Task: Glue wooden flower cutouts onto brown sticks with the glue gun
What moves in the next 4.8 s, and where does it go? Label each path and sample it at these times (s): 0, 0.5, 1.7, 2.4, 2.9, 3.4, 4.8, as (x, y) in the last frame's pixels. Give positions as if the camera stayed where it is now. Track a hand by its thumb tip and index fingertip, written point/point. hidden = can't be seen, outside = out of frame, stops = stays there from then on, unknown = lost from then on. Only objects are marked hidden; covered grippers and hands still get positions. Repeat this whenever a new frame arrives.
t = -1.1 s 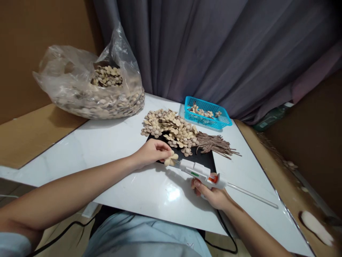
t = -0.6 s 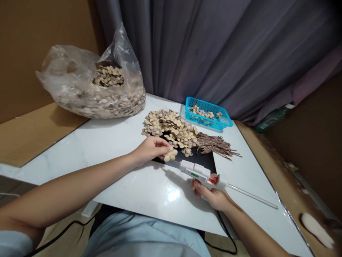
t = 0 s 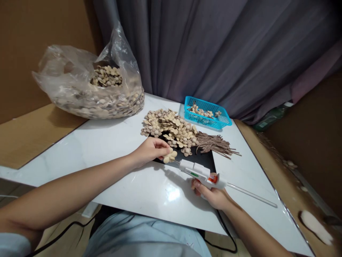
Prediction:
white hot glue gun: (201, 174) (202, 174) (195, 167) (201, 173) stops
beige flower cutout: (170, 156) (171, 159) (169, 147) (170, 149) stops
thin brown ribbon-like stick: hidden hidden hidden hidden hidden (214, 139) (198, 152)
left hand: (173, 152)/(171, 152) (174, 154)/(172, 155) (172, 143)/(168, 143) (172, 145)/(170, 144) (173, 148)/(170, 147) (172, 147)/(168, 147) (171, 146)/(168, 145)
right hand: (194, 181)/(194, 190) (194, 181)/(194, 191) (192, 163)/(205, 180) (171, 161)/(172, 163) (203, 142)/(206, 140) (222, 143)/(224, 142) (200, 152)/(203, 151)

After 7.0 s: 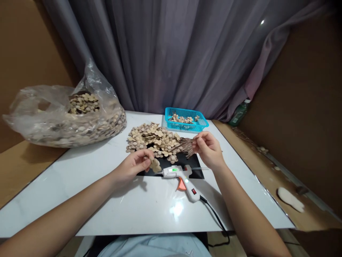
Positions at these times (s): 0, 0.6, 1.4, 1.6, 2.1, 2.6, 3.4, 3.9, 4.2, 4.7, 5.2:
beige flower cutout: (156, 166) (159, 186) (158, 181) (156, 175) (163, 191) (162, 191) (161, 196) (161, 194) (161, 193) (159, 190) (155, 167)
thin brown ribbon-like stick: (188, 142) (166, 163) (167, 164) (170, 162) (164, 168) (163, 169) (163, 171) (163, 170) (163, 169) (165, 163) (176, 163)
left hand: (153, 161)/(152, 162) (156, 179)/(158, 181) (157, 175)/(157, 177) (155, 169)/(155, 171) (161, 185)/(160, 188) (161, 186)/(160, 189) (159, 191)/(159, 195) (160, 189)/(159, 192) (160, 188)/(160, 190) (160, 184)/(158, 187) (157, 163)/(155, 164)
right hand: (197, 138)/(195, 140) (177, 156)/(173, 154) (172, 157)/(168, 160) (178, 150)/(174, 152) (166, 160)/(163, 167) (165, 163)/(166, 168) (166, 163)/(168, 169) (168, 163)/(167, 168) (168, 162)/(168, 166) (173, 156)/(173, 159) (186, 155)/(187, 160)

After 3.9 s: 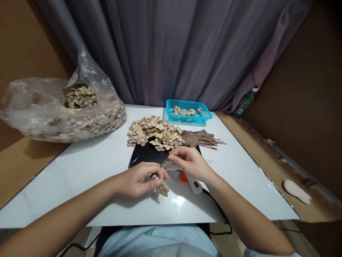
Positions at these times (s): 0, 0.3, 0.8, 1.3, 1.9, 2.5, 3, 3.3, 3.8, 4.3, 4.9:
beige flower cutout: (162, 188) (162, 186) (160, 183) (156, 161) (157, 164) (157, 168) (163, 169) (159, 173) (161, 173) (160, 165) (159, 166)
thin brown ribbon-like stick: (165, 163) (164, 163) (166, 157) (177, 157) (153, 180) (152, 177) (152, 179) (150, 185) (158, 183) (162, 150) (163, 154)
left hand: (161, 183)/(160, 186) (161, 181)/(162, 184) (162, 178)/(160, 180) (158, 156)/(156, 158) (159, 159)/(160, 157) (159, 162)/(162, 160) (160, 167)/(165, 165) (160, 166)/(165, 166) (156, 174)/(163, 171) (160, 161)/(161, 164) (160, 160)/(159, 165)
right hand: (169, 157)/(169, 161) (170, 155)/(170, 159) (174, 149)/(175, 152) (188, 148)/(190, 153) (164, 177)/(158, 178) (163, 173)/(157, 173) (161, 171)/(167, 171) (158, 176)/(166, 160) (164, 166)/(167, 158) (163, 164)/(167, 155) (162, 167)/(168, 153)

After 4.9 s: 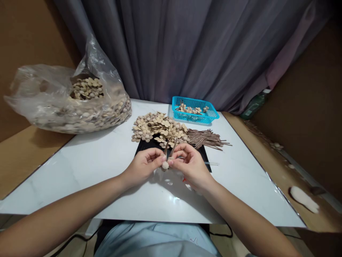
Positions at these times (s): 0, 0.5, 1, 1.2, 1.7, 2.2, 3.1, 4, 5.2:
left hand: (167, 158)/(165, 163) (166, 157)/(163, 149) (168, 159)/(165, 152) (168, 160)/(164, 149) (166, 161)/(161, 148) (164, 162)/(159, 140) (152, 145)/(155, 146) (161, 160)/(165, 151) (144, 134)/(145, 138)
right hand: (169, 165)/(174, 151) (171, 159)/(177, 150) (169, 160)/(176, 150) (169, 160)/(176, 146) (170, 165)/(176, 149) (171, 166)/(177, 152) (174, 167)/(176, 149) (171, 164)/(173, 149) (177, 165)/(178, 150)

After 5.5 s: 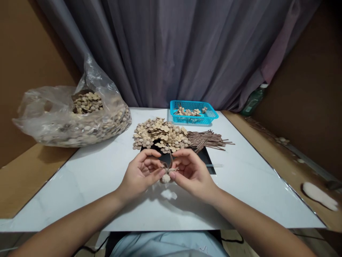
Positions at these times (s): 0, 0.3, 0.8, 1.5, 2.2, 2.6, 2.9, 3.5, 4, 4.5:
beige flower cutout: (166, 176) (165, 178) (167, 178) (169, 175) (168, 177) (167, 176) (170, 173) (166, 177) (162, 186) (165, 178)
thin brown ribbon-like stick: (170, 162) (172, 164) (172, 162) (170, 158) (169, 161) (169, 161) (174, 159) (166, 161) (162, 167) (166, 162)
left hand: (166, 171)/(160, 158) (162, 175)/(154, 165) (162, 176)/(156, 163) (162, 177)/(165, 173) (163, 169)/(164, 175) (142, 141)/(139, 150) (162, 168)/(157, 152) (165, 170)/(161, 157) (162, 158)/(161, 171) (149, 142)/(161, 153)
right hand: (171, 174)/(174, 157) (172, 177)/(174, 161) (173, 179)/(178, 161) (174, 174)/(178, 161) (171, 174)/(175, 161) (173, 171)/(179, 158) (176, 169)/(183, 155) (168, 174)/(175, 159) (167, 182)/(170, 163) (169, 172)/(175, 158)

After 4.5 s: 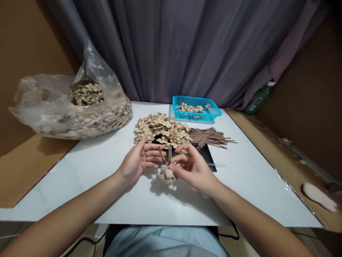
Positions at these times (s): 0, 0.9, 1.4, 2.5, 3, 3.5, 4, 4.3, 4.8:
thin brown ribbon-like stick: (168, 158) (167, 155) (166, 155) (165, 156) (165, 158) (166, 155) (162, 155) (154, 153) (145, 157)
left hand: (151, 137)/(162, 148) (167, 172)/(171, 171) (165, 170)/(166, 172) (163, 170)/(165, 173) (164, 170)/(165, 174) (164, 177)/(158, 174) (167, 173)/(173, 168) (165, 166)/(167, 168) (159, 167)/(160, 167)
right hand: (172, 168)/(177, 154) (173, 171)/(176, 164) (173, 170)/(175, 164) (170, 171)/(176, 160) (170, 172)/(177, 156) (173, 170)/(181, 158) (173, 175)/(179, 176) (176, 167)/(181, 163) (195, 153)/(200, 142)

